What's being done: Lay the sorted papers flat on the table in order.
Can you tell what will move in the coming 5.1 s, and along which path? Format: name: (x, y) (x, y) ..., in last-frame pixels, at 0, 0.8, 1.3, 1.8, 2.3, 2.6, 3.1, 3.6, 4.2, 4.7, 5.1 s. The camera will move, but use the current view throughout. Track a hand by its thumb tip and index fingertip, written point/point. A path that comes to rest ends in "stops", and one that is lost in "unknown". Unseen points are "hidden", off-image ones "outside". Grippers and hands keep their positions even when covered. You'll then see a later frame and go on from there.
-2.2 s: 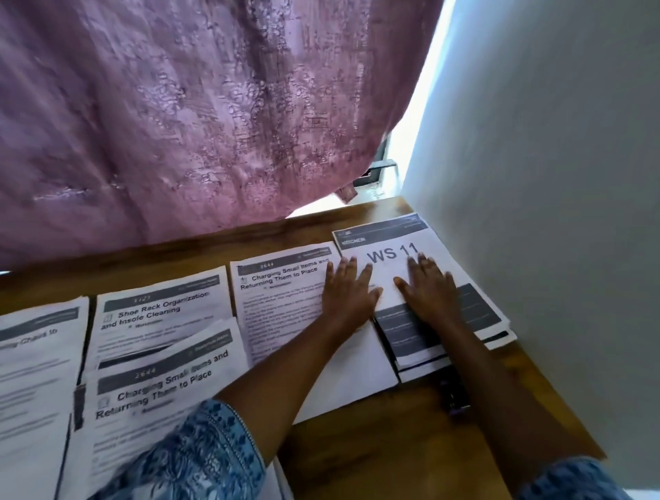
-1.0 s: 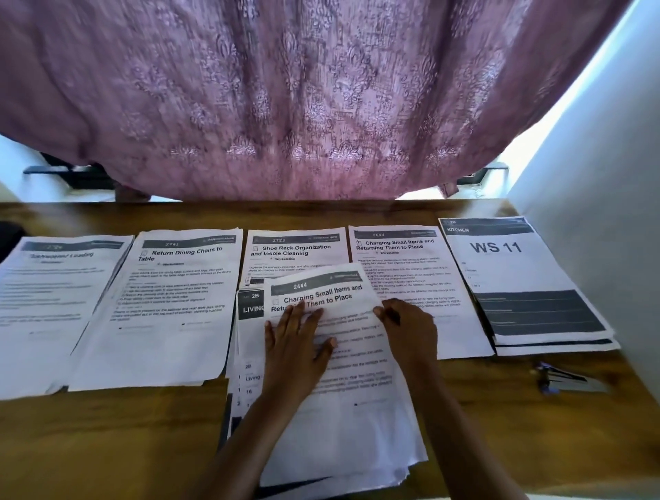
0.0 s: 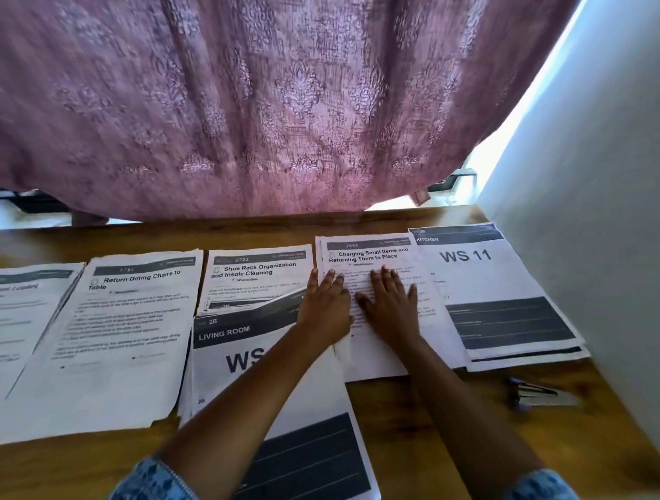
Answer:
Charging Small Items sheet: (394, 304) (381, 298) stops
WS 16 sheet: (280, 402) (282, 408) (414, 301) (480, 286) (492, 287) (489, 286) (489, 286) (489, 286) hidden hidden hidden
WS 17 sheet: hidden (263, 401) (263, 401) (263, 401) (263, 401) (263, 401) (283, 413) (299, 387) (467, 289) (485, 291) (488, 285)
left hand: (355, 309)/(349, 280) (274, 363)/(270, 336) (352, 299)/(352, 281) (457, 295)/(439, 261) (457, 285)/(435, 255) (313, 344)/(302, 321) (300, 373)/(297, 337) (254, 346)/(236, 316) (423, 264)/(409, 232) (461, 296)/(448, 266) (463, 294)/(444, 261)
right hand: (360, 291)/(377, 268) (320, 344)/(332, 349) (462, 258)/(463, 265) (484, 258)/(501, 234) (461, 274)/(475, 254) (353, 326)/(360, 326) (320, 345)/(334, 346) (346, 333)/(347, 318) (500, 240)/(498, 238) (462, 270)/(478, 248) (460, 273)/(475, 249)

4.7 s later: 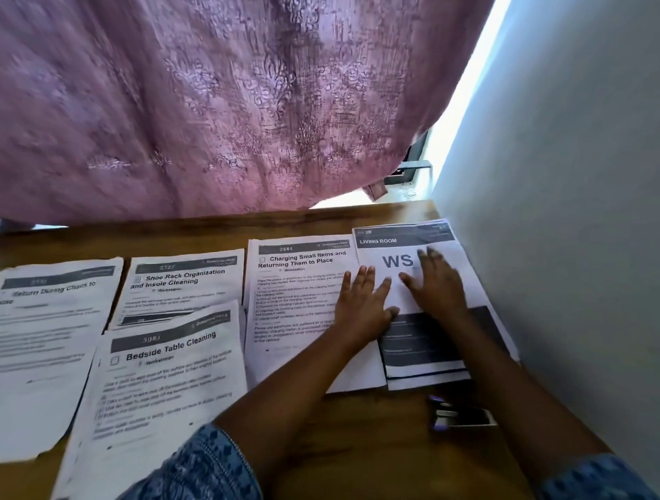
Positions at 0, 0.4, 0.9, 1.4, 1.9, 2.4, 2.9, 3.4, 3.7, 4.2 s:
Bedside Table Cleaning sheet: (160, 412) (160, 412) (160, 412) (168, 444) (56, 343) (42, 354) (40, 348) stops
WS 14 sheet: hidden hidden hidden outside outside outside outside (29, 473) (116, 424) (240, 345)
left hand: (397, 304)/(388, 271) (391, 305)/(377, 268) (185, 398)/(186, 374) (157, 413)/(171, 371) outside outside (41, 377)/(50, 344) (126, 413)/(144, 374) (91, 432)/(125, 359) (236, 328)/(226, 284)
right hand: (404, 275)/(422, 250) (398, 278)/(417, 252) (221, 373)/(249, 370) (246, 355)/(256, 342) (126, 290)/(139, 305) (50, 352)/(70, 315) (74, 347)/(97, 315) (222, 359)/(243, 354) (253, 344)/(271, 337) (345, 275)/(358, 277)

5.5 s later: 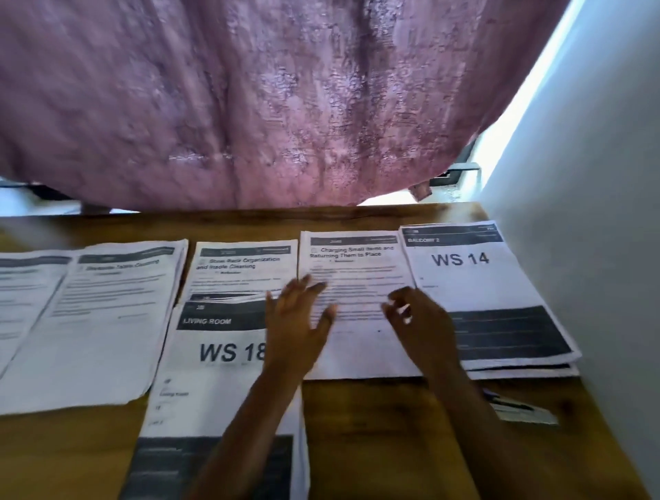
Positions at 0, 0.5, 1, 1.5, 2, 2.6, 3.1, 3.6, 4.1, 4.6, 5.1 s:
WS 18 sheet: (222, 397) (231, 408) (305, 342) (466, 288) (474, 294) (475, 288) stops
Organize Napkins sheet: hidden hidden (228, 379) (228, 379) (228, 379) (228, 379) (218, 423) (230, 415) (243, 369) (234, 363) (90, 321)
left hand: (338, 303)/(327, 280) (239, 367)/(244, 336) (255, 316)/(248, 289) (422, 279)/(410, 237) (438, 299)/(430, 269) (285, 336)/(276, 315) (212, 385)/(220, 359) (202, 390)/(211, 350) (198, 365)/(197, 344) (189, 345)/(189, 332) (59, 311)/(50, 297)
right hand: (382, 305)/(389, 300) (290, 343)/(305, 349) (372, 297)/(371, 301) (497, 237)/(502, 239) (461, 292)/(474, 267) (333, 339)/(338, 330) (285, 371)/(305, 378) (305, 366)/(309, 383) (319, 340)/(313, 350) (301, 341)/(301, 346) (139, 307)/(158, 278)

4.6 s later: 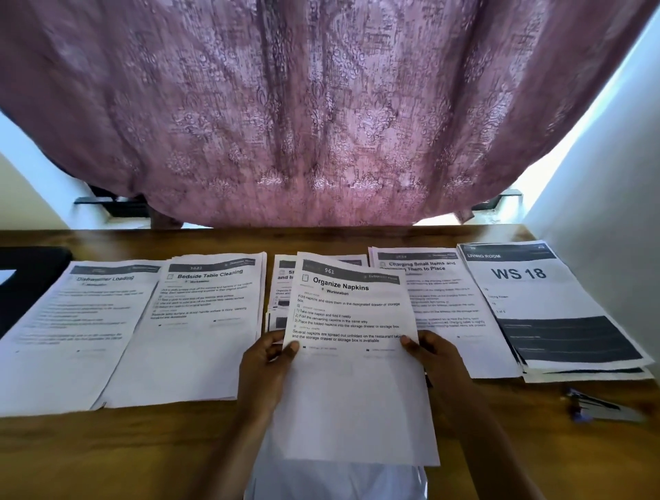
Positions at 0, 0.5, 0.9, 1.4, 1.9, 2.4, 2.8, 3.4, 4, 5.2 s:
Organize Napkins sheet: (353, 356) (201, 320) (198, 325) (192, 326) stops
Place Eggs into Egg Holder sheet: (340, 479) (340, 479) (340, 479) (340, 479) (332, 402) (350, 358) (168, 300) (50, 346) (86, 329) (86, 329)
Clean Door Panel sheet: hidden hidden hidden hidden hidden (321, 384) (321, 384) (321, 384) (321, 384) (347, 399)
left hand: (296, 343)/(296, 331) (165, 313)/(154, 300) (191, 333)/(181, 314) (263, 341)/(260, 315) (303, 372)/(300, 344) (298, 354)/(289, 320) (124, 298)/(109, 279) (74, 358)/(50, 332) (88, 333)/(66, 310) (331, 365)/(321, 340)
right hand: (401, 340)/(398, 345) (241, 310)/(254, 283) (209, 348)/(232, 315) (309, 332)/(320, 319) (377, 347)/(393, 351) (407, 315)/(407, 312) (235, 262)/(241, 245) (89, 322)/(105, 291) (102, 328)/(127, 295) (392, 336)/(395, 341)

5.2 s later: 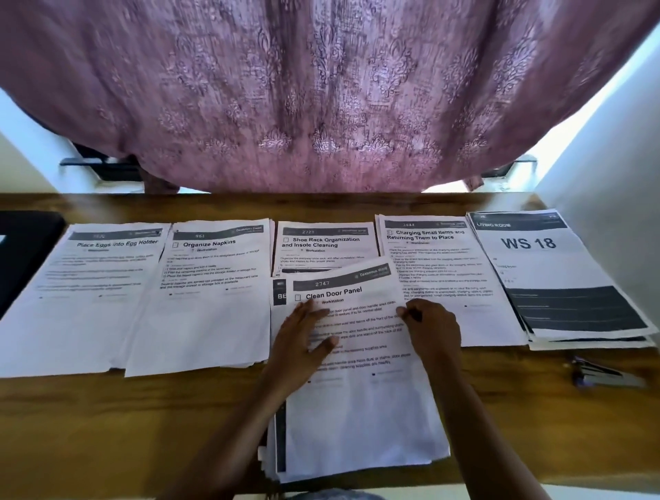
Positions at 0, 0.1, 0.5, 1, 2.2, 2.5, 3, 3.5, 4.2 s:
Clean Door Panel sheet: (356, 366) (369, 354) (320, 293) (225, 293) (193, 297) stops
WS 07 sheet: (278, 320) (278, 320) (278, 320) (278, 320) (349, 362) (404, 297) (531, 268) (536, 277) (527, 266)
left hand: (341, 334)/(328, 309) (333, 329)/(323, 301) (264, 283)/(251, 261) (212, 291)/(190, 265) (299, 325)/(292, 292) (355, 278)/(333, 242) (491, 261)/(472, 236) (518, 276)/(503, 249) (462, 265)/(442, 244)
right hand: (401, 305)/(404, 311) (413, 296)/(412, 296) (364, 243)/(365, 250) (253, 270)/(261, 240) (398, 299)/(404, 304) (464, 260)/(460, 260) (570, 224)/(572, 219) (521, 263)/(530, 244) (472, 262)/(474, 252)

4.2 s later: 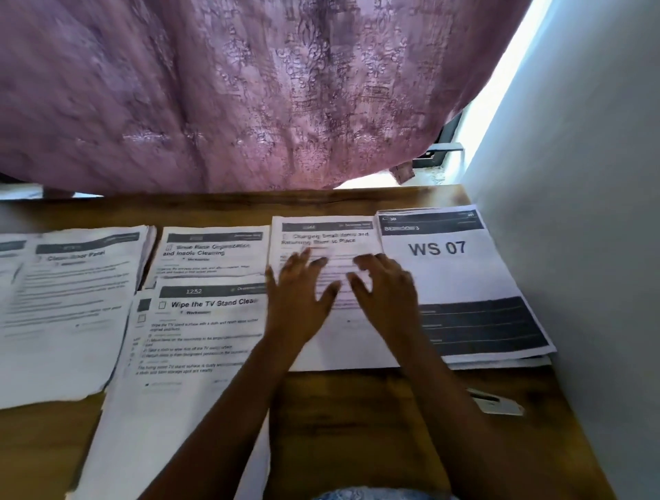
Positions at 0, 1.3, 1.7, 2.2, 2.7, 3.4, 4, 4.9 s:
Wipe the TV Stand sheet: (191, 381) (102, 304) (54, 314) (39, 318) (2, 324) stops
Placemat Placement sheet: (137, 325) (137, 325) (137, 325) (137, 325) (222, 380) (97, 268) outside outside
left hand: (338, 278)/(325, 252) (54, 291)/(47, 263) (27, 296)/(22, 273) (61, 314)/(52, 284) (154, 357)/(171, 322) (45, 292)/(20, 252) outside (156, 357)/(166, 325)
right hand: (349, 274)/(355, 261) (169, 222)/(174, 239) (114, 258)/(135, 227) (69, 314)/(96, 280) (243, 312)/(271, 302) (153, 215)/(156, 216) outside/(3, 251) (199, 328)/(210, 311)

